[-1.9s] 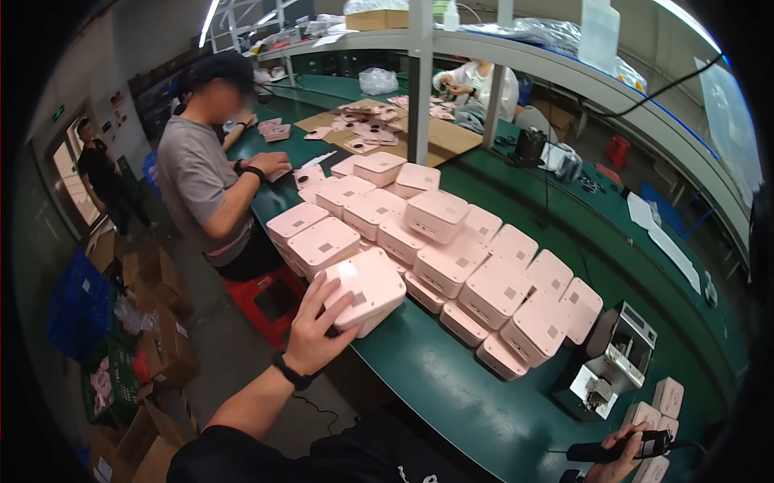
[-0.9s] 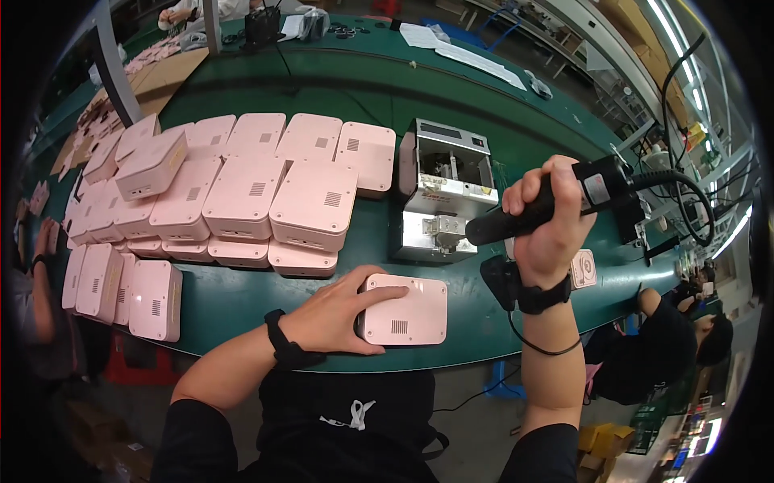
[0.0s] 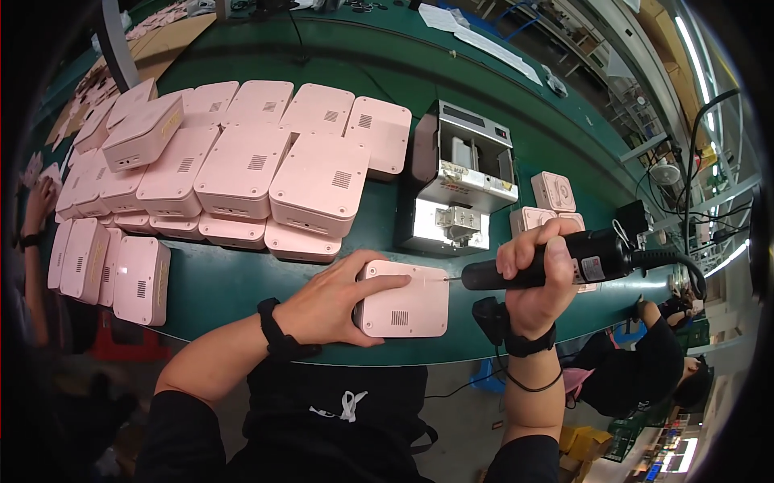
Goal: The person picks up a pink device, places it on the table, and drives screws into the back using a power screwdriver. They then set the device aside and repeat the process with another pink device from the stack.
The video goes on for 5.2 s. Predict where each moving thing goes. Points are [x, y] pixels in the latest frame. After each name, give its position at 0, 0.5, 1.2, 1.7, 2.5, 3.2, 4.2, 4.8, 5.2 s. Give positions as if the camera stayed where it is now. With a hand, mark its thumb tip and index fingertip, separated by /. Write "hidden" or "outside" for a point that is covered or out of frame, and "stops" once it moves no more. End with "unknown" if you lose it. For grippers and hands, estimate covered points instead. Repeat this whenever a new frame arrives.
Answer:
pink plastic device: [404, 299] [404, 300] [404, 300] [404, 301] [402, 300] [384, 308] [410, 291] stops
black corded power screwdriver: [550, 263] [578, 225] [531, 248] [548, 251] [533, 260] [431, 214] [583, 216] [578, 319] [559, 312]
right hand: [556, 239]/[545, 232] [609, 191]/[588, 184] [548, 220]/[527, 212] [565, 223]/[545, 212] [573, 235]/[533, 215] [387, 213]/[414, 207] [597, 179]/[578, 177] [613, 306]/[589, 289] [579, 298]/[562, 284]

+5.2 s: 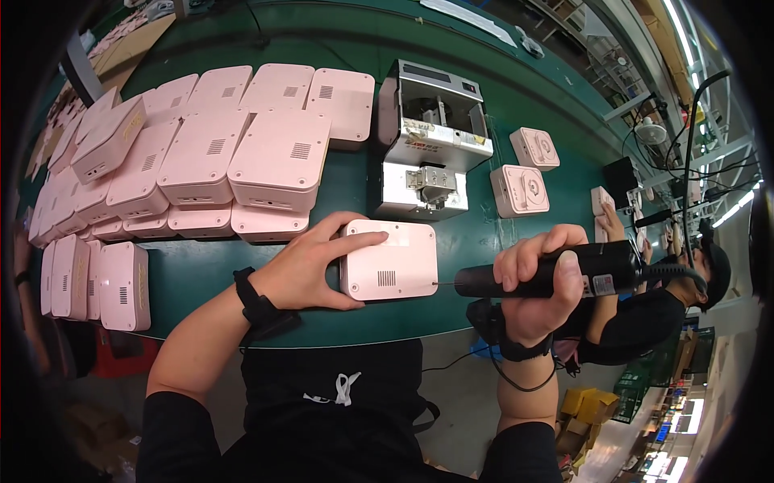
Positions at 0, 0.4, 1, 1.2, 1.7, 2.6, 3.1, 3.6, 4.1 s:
black corded power screwdriver: [550, 272] [553, 237] [546, 153] [544, 205] [515, 301] [547, 158] [506, 302] [447, 313] [574, 323]
right hand: [571, 255]/[552, 241] [563, 216]/[545, 206] [568, 119]/[545, 119] [579, 164]/[548, 161] [548, 297]/[520, 259] [576, 120]/[552, 120] [597, 323]/[540, 249] [462, 345]/[461, 263] [659, 354]/[609, 281]

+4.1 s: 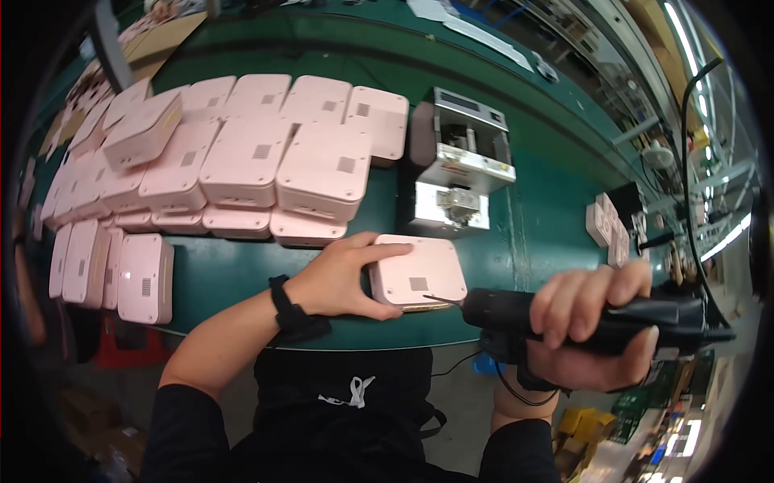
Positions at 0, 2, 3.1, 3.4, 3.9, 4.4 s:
pink plastic device: [417, 273] [584, 232] stops
pink plastic device: hidden hidden [292, 300] [403, 298] [441, 282] [432, 288]
black corded power screwdriver: [583, 319] [553, 300] [556, 300] [551, 304] [576, 293] [530, 235]
left hand: [387, 314]/[409, 254] [198, 300]/[156, 263] [262, 368]/[284, 345] [373, 343]/[416, 324] [391, 330]/[446, 275] [391, 328]/[422, 247]
right hand: [652, 342]/[611, 286] [553, 274]/[546, 279] [544, 278]/[542, 279] [541, 285]/[540, 286] [559, 274]/[570, 271] [522, 211]/[522, 218]

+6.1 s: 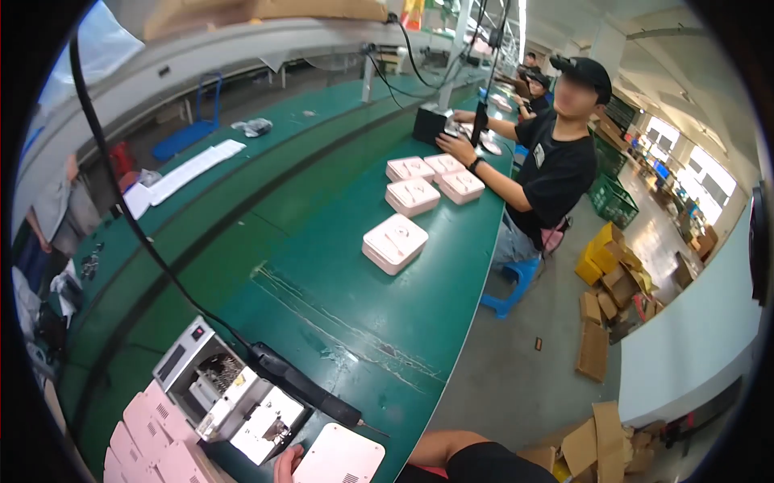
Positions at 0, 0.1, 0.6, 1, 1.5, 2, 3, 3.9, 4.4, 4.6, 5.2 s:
pink plastic device: [340, 458] [335, 465] [336, 459] [336, 467] [322, 469] [317, 469] hidden [318, 468] stops
black corded power screwdriver: [305, 386] [305, 386] [305, 386] [325, 388] [277, 456] [207, 475] outside [274, 466] [273, 479] [272, 476] outside
left hand: outside/[290, 453] outside/[290, 454] outside/[308, 452] outside/[314, 464] outside/[300, 464] outside/[302, 466] unknown
right hand: [389, 430]/[383, 423] [380, 422]/[373, 416] [441, 357]/[444, 357] [284, 363]/[288, 353] [302, 345]/[283, 328] [201, 388]/[203, 375] [276, 399]/[274, 383] [280, 389]/[283, 379] [288, 420]/[287, 392] [284, 413]/[281, 391] [219, 410]/[219, 395]

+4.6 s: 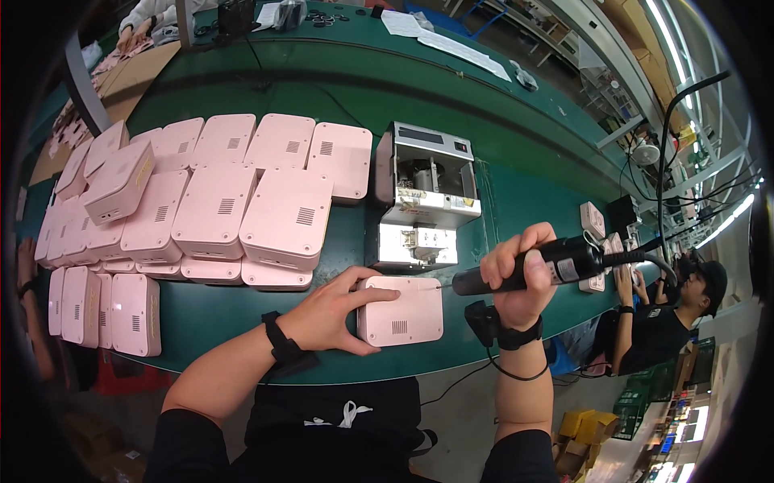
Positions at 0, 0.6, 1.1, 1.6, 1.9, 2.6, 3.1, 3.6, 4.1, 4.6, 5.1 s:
black corded power screwdriver: [528, 268] [520, 239] [499, 255] [529, 242] [508, 253] [439, 265] [436, 259] [514, 228] [537, 231] [540, 310] [532, 320]
right hand: [534, 250]/[527, 240] [537, 205]/[527, 200] [514, 228]/[506, 221] [561, 210]/[548, 201] [547, 216]/[529, 207] [498, 249]/[484, 221] [478, 249]/[468, 225] [537, 190]/[524, 183] [555, 191]/[540, 184] [582, 287]/[564, 273] [573, 303]/[556, 287]

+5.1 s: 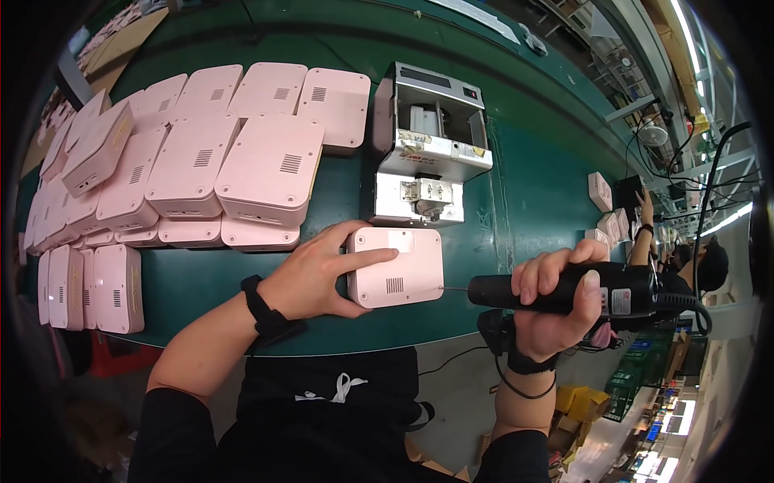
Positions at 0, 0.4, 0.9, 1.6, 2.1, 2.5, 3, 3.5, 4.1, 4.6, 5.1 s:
pink plastic device: [397, 267] [398, 265] [395, 266] [386, 264] [389, 266] [390, 267] [388, 264] [388, 266] [424, 275] [556, 249] [591, 254]
black corded power screwdriver: [562, 290] [552, 286] [584, 260] [546, 305] [520, 316] [567, 228] [534, 289] [476, 328] [588, 375] [563, 432] [531, 389]
left hand: [359, 305]/[395, 256] [360, 304]/[397, 255] [363, 307]/[398, 256] [364, 304]/[398, 252] [363, 305]/[399, 254] [365, 306]/[401, 255] [367, 304]/[400, 253] [370, 306]/[402, 253] [383, 312]/[407, 257] [516, 262]/[509, 256] [180, 274]/[130, 233]
right hand: [600, 273]/[580, 254] [581, 271]/[565, 254] [628, 242]/[607, 217] [597, 296]/[569, 258] [552, 324]/[537, 282] [618, 206]/[591, 178] [603, 279]/[563, 236] [487, 348]/[490, 278] [628, 397]/[600, 330] [556, 462]/[554, 414] [554, 394]/[549, 360]

